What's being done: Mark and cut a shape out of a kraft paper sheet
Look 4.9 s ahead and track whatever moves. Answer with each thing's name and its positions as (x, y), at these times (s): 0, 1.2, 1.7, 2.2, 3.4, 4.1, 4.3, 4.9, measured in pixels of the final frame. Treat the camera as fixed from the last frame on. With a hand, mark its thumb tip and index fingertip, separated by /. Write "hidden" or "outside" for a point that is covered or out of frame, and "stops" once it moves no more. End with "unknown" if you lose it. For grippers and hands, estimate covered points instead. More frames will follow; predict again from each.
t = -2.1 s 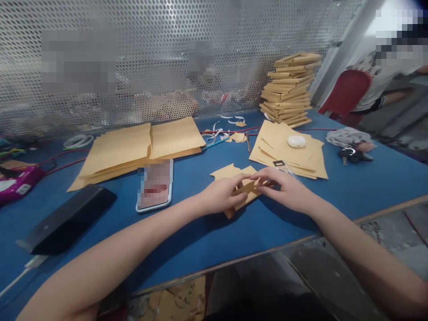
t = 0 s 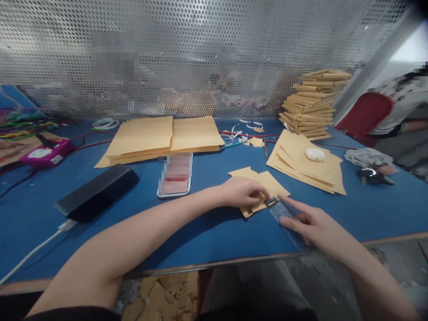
clear plastic ruler: (296, 231) (296, 227) (305, 219) (304, 194) (306, 196) stops
left hand: (257, 199)/(268, 200) (257, 199)/(268, 197) (258, 199)/(267, 197) (259, 217)/(273, 189) (271, 202)/(268, 201) (262, 201)/(273, 195) (261, 201)/(272, 199) (261, 201)/(270, 201)
right hand: (279, 216)/(276, 198) (279, 215)/(279, 209) (289, 206)/(292, 206) (294, 183)/(297, 175) (277, 200)/(279, 204) (282, 180)/(283, 184) (285, 176)/(297, 177) (284, 178)/(297, 183)

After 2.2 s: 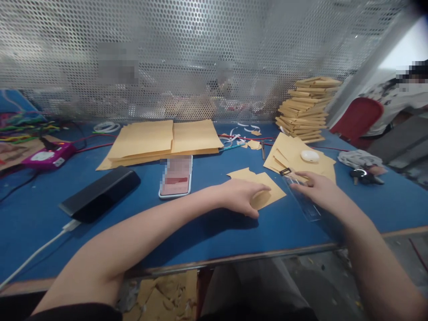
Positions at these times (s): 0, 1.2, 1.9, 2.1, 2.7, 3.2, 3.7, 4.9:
clear plastic ruler: (300, 193) (302, 195) (302, 195) (303, 196) (301, 197) (307, 230) (299, 231) (300, 240)
left hand: (258, 216)/(270, 189) (269, 201)/(266, 201) (260, 201)/(271, 194) (260, 200)/(270, 199) (260, 200)/(268, 200) (262, 201)/(268, 198) (258, 202)/(270, 193) (258, 202)/(271, 198)
right hand: (290, 183)/(293, 176) (274, 199)/(276, 203) (279, 180)/(280, 185) (282, 177)/(294, 178) (281, 179)/(294, 184) (283, 205)/(279, 185) (277, 208)/(275, 188) (278, 215)/(275, 198)

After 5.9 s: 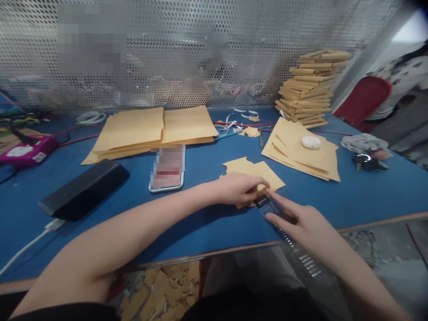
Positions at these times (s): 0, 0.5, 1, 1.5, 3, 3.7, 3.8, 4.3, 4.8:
clear plastic ruler: (288, 235) (283, 241) (296, 223) (303, 217) (302, 187) (302, 187) (302, 187) (302, 187) (309, 195)
left hand: (255, 193)/(268, 188) (254, 193)/(267, 188) (256, 198)/(268, 187) (257, 206)/(271, 185) (255, 198)/(275, 185) (259, 189)/(266, 184) (259, 188)/(265, 187) (260, 190)/(266, 191) (261, 192)/(265, 193)
right hand: (269, 212)/(265, 191) (262, 217)/(257, 195) (277, 205)/(278, 187) (284, 200)/(287, 184) (281, 190)/(274, 190) (276, 185)/(274, 190) (275, 185)/(273, 189) (273, 186)/(275, 190) (288, 169)/(298, 175)

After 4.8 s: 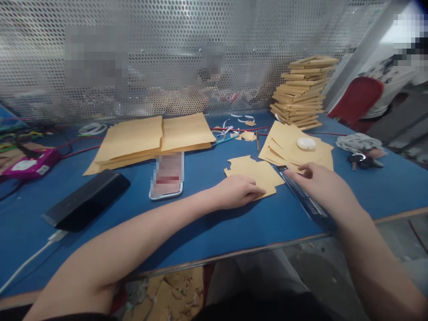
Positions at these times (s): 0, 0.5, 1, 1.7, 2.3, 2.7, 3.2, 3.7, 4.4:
clear plastic ruler: (305, 195) (307, 192) (294, 222) (294, 227) (286, 234) (283, 235) (293, 222) (302, 213) (299, 190)
left hand: (258, 195)/(263, 196) (258, 195)/(263, 195) (257, 194)/(263, 194) (257, 195)/(263, 193) (259, 194)/(263, 194) (255, 194)/(261, 194) (252, 195)/(262, 193) (253, 197)/(261, 195) (254, 203)/(270, 190)
right hand: (284, 171)/(294, 176) (284, 175)/(294, 176) (275, 203)/(274, 183) (274, 204)/(273, 184) (267, 210)/(265, 189) (265, 212)/(262, 190) (276, 205)/(275, 186) (286, 199)/(287, 180) (282, 177)/(278, 172)

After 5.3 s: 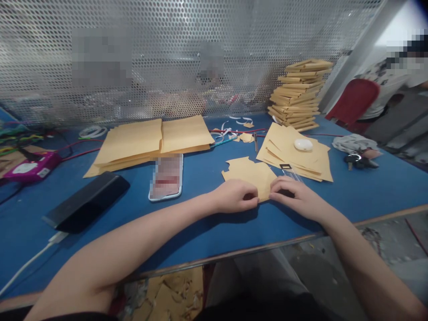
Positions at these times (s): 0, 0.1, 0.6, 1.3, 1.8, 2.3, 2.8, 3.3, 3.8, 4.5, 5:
clear plastic ruler: (299, 186) (299, 186) (299, 186) (299, 186) (299, 186) (287, 196) (275, 204) (270, 203) (290, 202) (302, 190) (299, 183)

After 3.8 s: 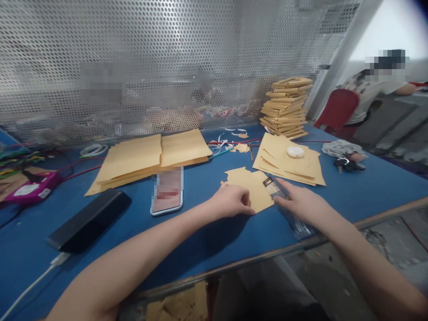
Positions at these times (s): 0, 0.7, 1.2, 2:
clear plastic ruler: (288, 208) (297, 195) (294, 188) (294, 188)
left hand: (257, 214)/(245, 207) (258, 213)/(244, 208) (263, 210)/(247, 205) (239, 197)/(240, 197)
right hand: (275, 195)/(275, 179) (272, 194)/(270, 184) (263, 205)/(270, 205) (272, 196)/(266, 198)

